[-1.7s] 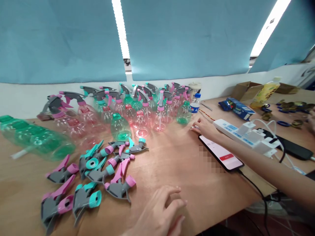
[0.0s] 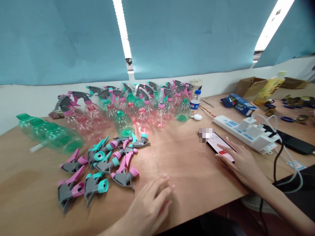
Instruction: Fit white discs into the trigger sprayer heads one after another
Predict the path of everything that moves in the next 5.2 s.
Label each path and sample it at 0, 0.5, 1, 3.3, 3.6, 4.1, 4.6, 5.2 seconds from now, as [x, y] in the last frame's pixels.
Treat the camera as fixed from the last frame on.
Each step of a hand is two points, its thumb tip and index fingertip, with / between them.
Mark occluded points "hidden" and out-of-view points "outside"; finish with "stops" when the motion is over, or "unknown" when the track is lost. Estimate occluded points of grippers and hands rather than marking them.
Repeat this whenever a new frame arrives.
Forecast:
teal and grey trigger sprayer head: [94, 186] [94, 186] [94, 186] hidden [178, 180] [168, 165] [161, 164] [158, 160]
pink and grey trigger sprayer head: [124, 176] [124, 176] [144, 172] [126, 178] stops
small white disc: hidden hidden hidden hidden [172, 167] [164, 166] hidden hidden
left hand: [166, 200]/[175, 190] [132, 189]/[135, 171] [153, 189]/[153, 167] unknown
right hand: [220, 157]/[217, 147] [196, 163]/[191, 158] [183, 164]/[178, 160] [226, 157]/[224, 153] [218, 154]/[218, 149] [208, 155]/[206, 150] [166, 185]/[159, 158] [157, 158]/[158, 157]

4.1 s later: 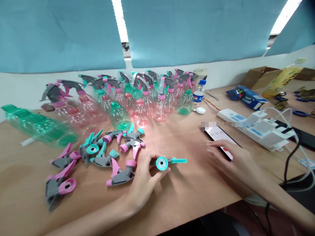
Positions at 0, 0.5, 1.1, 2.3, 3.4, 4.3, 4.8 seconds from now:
teal and grey trigger sprayer head: [166, 163] [160, 162] [157, 158] [160, 157] [154, 153] [157, 152] [158, 153]
small white disc: [162, 163] hidden hidden [161, 162] [157, 157] [160, 156] [162, 155]
left hand: [167, 169]/[163, 161] [161, 169]/[163, 160] [166, 168]/[161, 154] [160, 168]/[165, 156] [155, 160]/[159, 144] [156, 159]/[162, 150] [158, 161]/[163, 149]
right hand: [211, 152]/[209, 147] [164, 185]/[157, 156] [155, 155]/[156, 153] [168, 163]/[160, 161] [163, 157]/[158, 154] [161, 158]/[162, 158] [163, 152]/[167, 154]

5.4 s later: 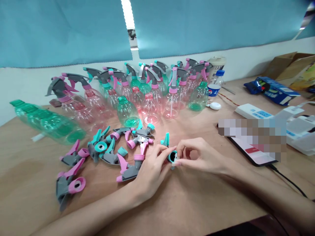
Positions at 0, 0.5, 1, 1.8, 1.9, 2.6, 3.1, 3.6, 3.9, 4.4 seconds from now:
small white disc: [176, 158] [178, 150] [175, 157] [174, 157] [174, 157] [174, 158] [174, 158] [175, 159] [175, 160] hidden
right hand: [176, 163]/[181, 162] [179, 153]/[176, 149] [177, 154]/[173, 154] [176, 156]/[178, 156] [177, 156]/[179, 155] [178, 157]/[178, 157] [180, 158]/[175, 157] [182, 159]/[179, 158] [182, 160]/[178, 157] [179, 161]/[180, 159]

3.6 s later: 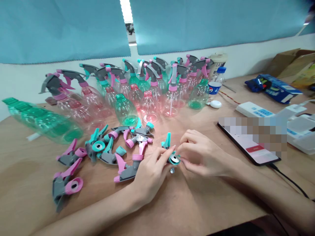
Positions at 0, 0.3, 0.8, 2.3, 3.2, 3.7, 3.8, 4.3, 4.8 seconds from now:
teal and grey trigger sprayer head: [171, 155] [171, 155] [172, 155] [172, 153] [190, 126] stops
pink and grey trigger sprayer head: [127, 171] [127, 171] [127, 171] [127, 171] [132, 170] [136, 185] [139, 193] [97, 205] [68, 184]
pink and grey trigger sprayer head: [139, 139] [139, 139] [139, 139] [139, 139] [139, 139] [139, 139] [139, 139] [137, 144] [122, 175]
teal and grey trigger sprayer head: [143, 129] [143, 129] [143, 129] [143, 129] [143, 129] [143, 129] [143, 129] [143, 129] [139, 146]
small white disc: hidden hidden hidden hidden hidden hidden hidden [110, 187] [116, 179]
left hand: [172, 162]/[176, 148] [172, 162]/[176, 150] [171, 162]/[177, 153] [171, 161]/[168, 148] [144, 165]/[132, 153] [146, 181]/[138, 181] [150, 189]/[144, 186] [116, 195]/[120, 174] [75, 172]/[83, 153]
right hand: [182, 159]/[179, 158] [182, 160]/[177, 157] [179, 161]/[180, 159] [176, 168]/[175, 150] [195, 129]/[196, 125] unknown

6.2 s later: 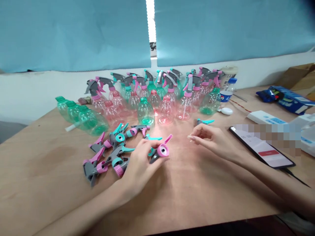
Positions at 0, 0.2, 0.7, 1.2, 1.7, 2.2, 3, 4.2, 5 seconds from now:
pink and grey trigger sprayer head: [160, 151] [175, 151] [171, 150] [171, 149] [173, 150] [176, 155] [174, 149] [176, 149] [178, 153]
small white disc: [163, 151] [177, 152] [174, 152] [173, 152] [175, 153] [179, 157] hidden [188, 143] [180, 155]
left hand: [164, 156]/[163, 148] [177, 157]/[177, 151] [178, 156]/[176, 153] [178, 155]/[176, 153] [177, 156]/[178, 153] [179, 162]/[181, 157] [179, 156]/[177, 152] [180, 157]/[180, 152] [180, 161]/[186, 151]
right hand: [191, 139]/[193, 140] [183, 144]/[184, 144] [182, 156]/[176, 153] [180, 157]/[173, 151] [178, 158]/[176, 152] [182, 155]/[185, 159] [188, 146]/[187, 147] [188, 142]/[182, 145] [184, 155]/[175, 155]

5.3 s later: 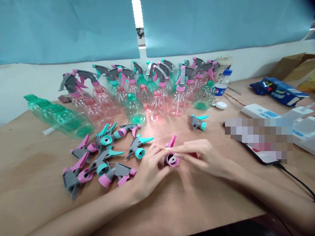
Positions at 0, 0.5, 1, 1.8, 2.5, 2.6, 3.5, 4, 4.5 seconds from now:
pink and grey trigger sprayer head: [171, 157] [171, 157] [170, 159] [170, 159] [169, 156] [169, 155] [214, 137] [198, 133] [195, 123]
small white disc: [172, 159] [172, 159] [173, 161] hidden hidden hidden [213, 138] hidden hidden
left hand: [172, 165]/[177, 155] [174, 166]/[179, 150] [175, 167]/[179, 155] [176, 167]/[179, 160] [172, 163]/[177, 150] [171, 162]/[175, 149] [170, 152]/[168, 145] [131, 141]/[138, 139] [141, 156]/[147, 151]
right hand: [179, 157]/[168, 152] [181, 162]/[178, 160] [180, 164]/[176, 158] [179, 165]/[174, 160] [174, 159]/[173, 157] [175, 158]/[173, 156] [209, 144]/[202, 140] [192, 131]/[198, 127] [185, 124]/[188, 120]

